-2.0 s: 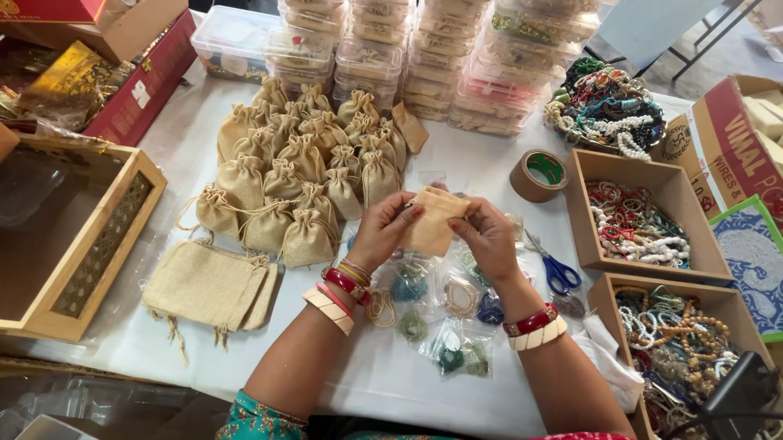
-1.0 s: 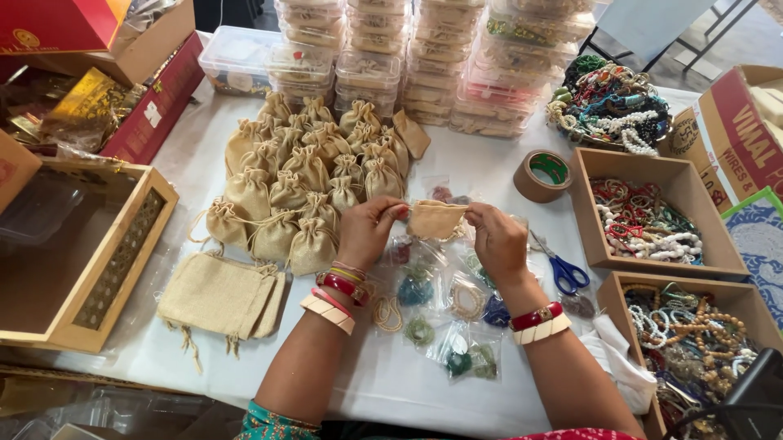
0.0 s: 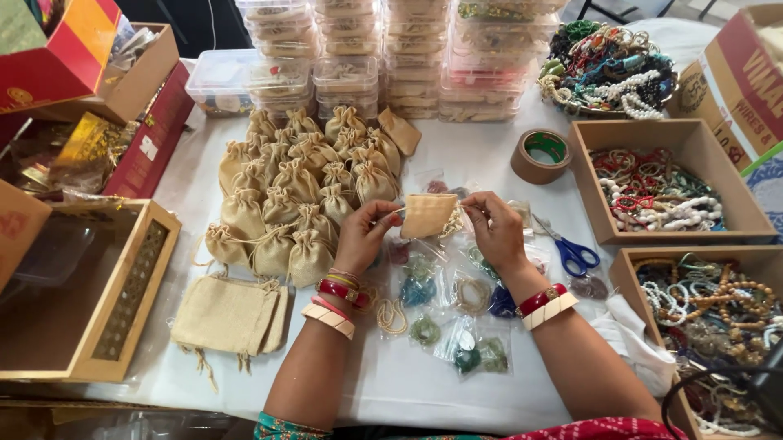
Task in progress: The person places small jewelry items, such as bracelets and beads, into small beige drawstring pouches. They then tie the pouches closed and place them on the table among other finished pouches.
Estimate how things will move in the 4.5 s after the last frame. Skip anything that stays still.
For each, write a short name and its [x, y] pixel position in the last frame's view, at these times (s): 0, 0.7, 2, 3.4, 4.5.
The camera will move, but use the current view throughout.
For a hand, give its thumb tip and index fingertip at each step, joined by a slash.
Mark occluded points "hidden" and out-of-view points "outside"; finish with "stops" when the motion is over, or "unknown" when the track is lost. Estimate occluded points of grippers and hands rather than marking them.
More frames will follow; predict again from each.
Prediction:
small beige drawstring pouch: [427, 215] [426, 221] [430, 231] [426, 226] [440, 262]
left hand: [394, 217]/[397, 210] [391, 215]/[396, 212] [388, 216]/[396, 219] [424, 241]/[415, 227] [442, 260]/[448, 233]
right hand: [468, 206]/[468, 201] [466, 207]/[470, 201] [462, 222]/[466, 220] [478, 205]/[472, 209] [485, 201]/[480, 206]

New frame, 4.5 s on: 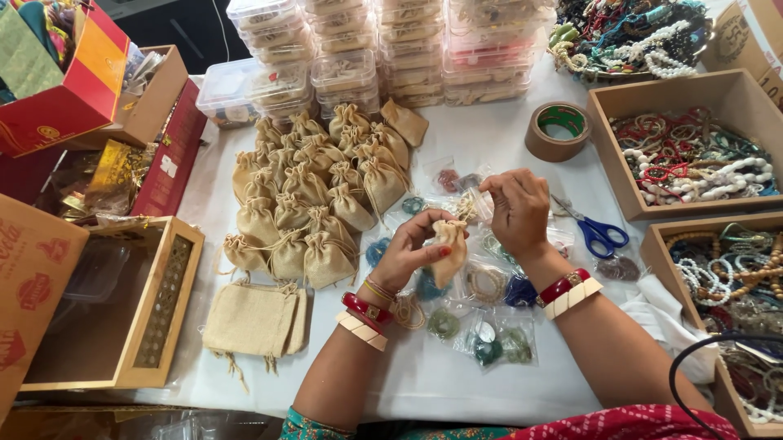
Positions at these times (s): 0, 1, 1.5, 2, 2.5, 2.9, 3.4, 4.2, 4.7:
small beige drawstring pouch: [448, 251] [460, 254] [451, 251] [459, 249] [431, 224] [432, 194] [478, 237] [483, 261] [454, 277]
left hand: [449, 249]/[453, 221] [476, 268]/[472, 246] [474, 266]/[465, 246] [457, 249]/[463, 221] [429, 221]/[424, 205] [413, 208]/[402, 202] [439, 238]/[444, 227] [444, 260]/[457, 250] [439, 263]/[448, 256]
right hand: [490, 184]/[485, 189] [482, 194]/[479, 199] [480, 199]/[478, 203] [486, 186]/[481, 190] [469, 197]/[463, 198] [433, 235]/[425, 232] [465, 228]/[455, 221] [477, 248]/[466, 241] [454, 244]/[448, 236]

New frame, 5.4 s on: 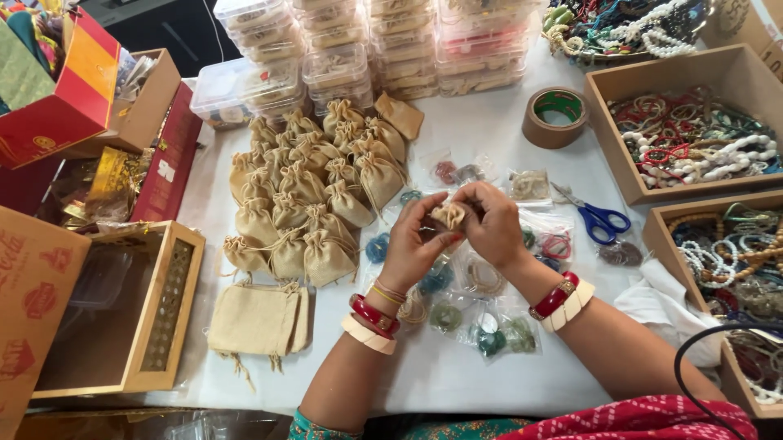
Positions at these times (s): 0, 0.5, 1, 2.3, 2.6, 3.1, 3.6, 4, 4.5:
small beige drawstring pouch: [448, 218] [442, 217] [437, 215] [430, 128] [421, 123] [415, 126] stops
small beige drawstring pouch: [250, 319] [250, 319] [250, 319] [250, 319] [250, 319] [250, 319] [250, 319] [267, 306] [337, 250]
left hand: [456, 236]/[447, 195] [444, 222]/[433, 211] [439, 210]/[436, 191] [424, 200]/[422, 192] [423, 202]/[423, 198] [413, 197]/[413, 194] [380, 202]/[379, 197] [303, 325]/[280, 312] [359, 261]/[354, 265]
right hand: [462, 206]/[458, 199] [465, 195]/[465, 197] [452, 211]/[450, 204] [433, 126]/[437, 113] [429, 127]/[435, 112] [475, 170]/[470, 158] [485, 227]/[479, 222] [488, 220]/[484, 216] [476, 254]/[477, 231]

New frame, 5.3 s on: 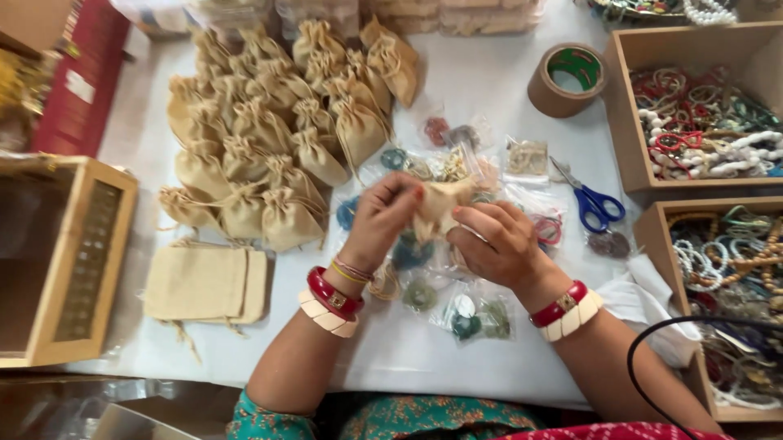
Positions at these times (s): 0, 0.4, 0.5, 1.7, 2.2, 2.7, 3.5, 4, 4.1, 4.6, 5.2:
small beige drawstring pouch: [440, 205] [447, 215] [441, 221] [442, 223] [436, 222] [446, 227] [453, 237] [468, 201] [466, 204] [459, 173] [455, 174]
clear packet of peach beads: hidden hidden hidden hidden [492, 199] [470, 232] hidden hidden hidden hidden hidden
left hand: [423, 200]/[431, 202] [436, 215]/[430, 197] [443, 264]/[435, 175] [439, 248]/[437, 189] [453, 255]/[433, 184] [465, 248]/[453, 186] [451, 222]/[454, 189] [427, 204]/[434, 180] [427, 200]/[432, 184] [388, 171]/[379, 172] [463, 166]/[452, 111]
right hand: [456, 228]/[453, 231] [461, 233]/[462, 235] [458, 234]/[462, 234] [467, 268]/[458, 232] [505, 202]/[520, 190] [459, 239]/[461, 226] [469, 221]/[467, 208] [501, 192]/[501, 176] [495, 192]/[496, 178] [575, 145]/[573, 143] [501, 196]/[501, 194]

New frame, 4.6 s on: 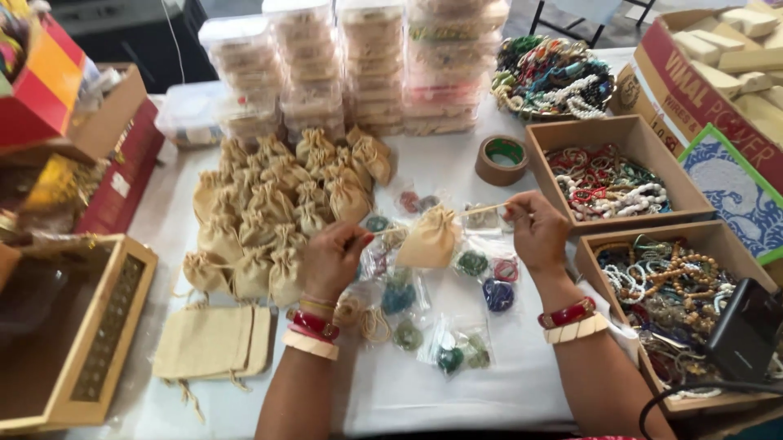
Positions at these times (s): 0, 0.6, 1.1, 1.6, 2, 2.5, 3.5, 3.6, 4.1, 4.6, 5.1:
small beige drawstring pouch: [429, 238] [429, 239] [462, 246] [402, 137] [405, 137] [410, 133] stops
small beige drawstring pouch: [204, 341] [204, 341] [204, 341] [204, 341] [204, 341] [204, 341] [200, 355] [222, 336] [385, 323] [407, 329] [404, 294]
left hand: [371, 233]/[363, 235] [431, 228]/[417, 187] [476, 220]/[490, 202] [415, 108]/[412, 97] [412, 113]/[421, 99] [430, 113]/[433, 107] [218, 358]/[220, 354] [224, 340]/[218, 339] [400, 294]/[394, 304] [411, 371]/[411, 271] [406, 317]/[400, 259]
right hand: [511, 204]/[510, 203] [462, 245]/[462, 242] [527, 216]/[517, 215] [507, 223]/[508, 212] [503, 230]/[503, 218] [501, 225]/[503, 212] [468, 256]/[470, 246] [466, 266]/[469, 254] [404, 331]/[395, 317] [424, 357]/[420, 343] [457, 270]/[452, 255]

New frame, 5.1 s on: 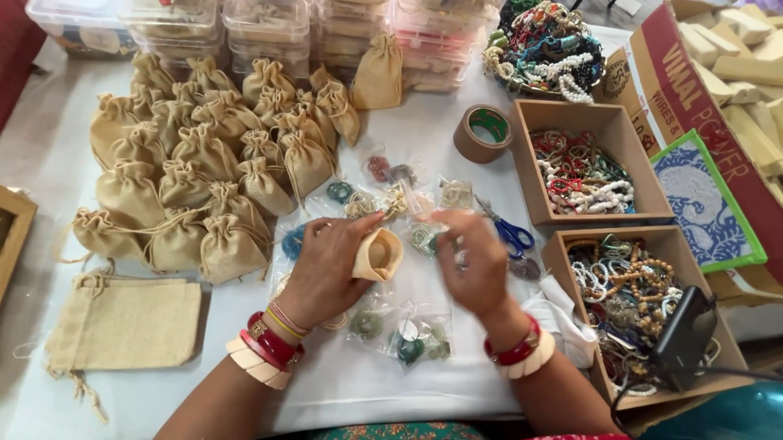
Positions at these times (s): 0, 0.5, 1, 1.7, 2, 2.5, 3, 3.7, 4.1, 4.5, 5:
small beige drawstring pouch: [378, 254] [376, 253] [365, 258] [362, 256] [394, 265] [404, 274] [401, 259] [388, 224] [409, 223] [398, 224] [421, 103]
clear packet of dark green beads: [438, 244] [439, 239] [410, 249] hidden hidden hidden hidden hidden hidden hidden hidden
left hand: [379, 279]/[381, 216] [384, 281]/[366, 209] [390, 273]/[373, 213] [389, 271]/[375, 216] [389, 268]/[381, 226] [397, 271]/[393, 245] [385, 255]/[379, 235] [327, 198]/[319, 205] [408, 257]/[372, 186] [393, 240]/[384, 211] [353, 213]/[327, 181]
right hand: [442, 233]/[439, 216] [443, 241]/[446, 222] [416, 254]/[429, 249] [395, 281]/[396, 255] [416, 259]/[409, 242] [416, 263]/[422, 254] [429, 254]/[425, 228] [469, 198]/[467, 196] [456, 214]/[453, 209] [399, 250]/[416, 210] [436, 94]/[436, 80]

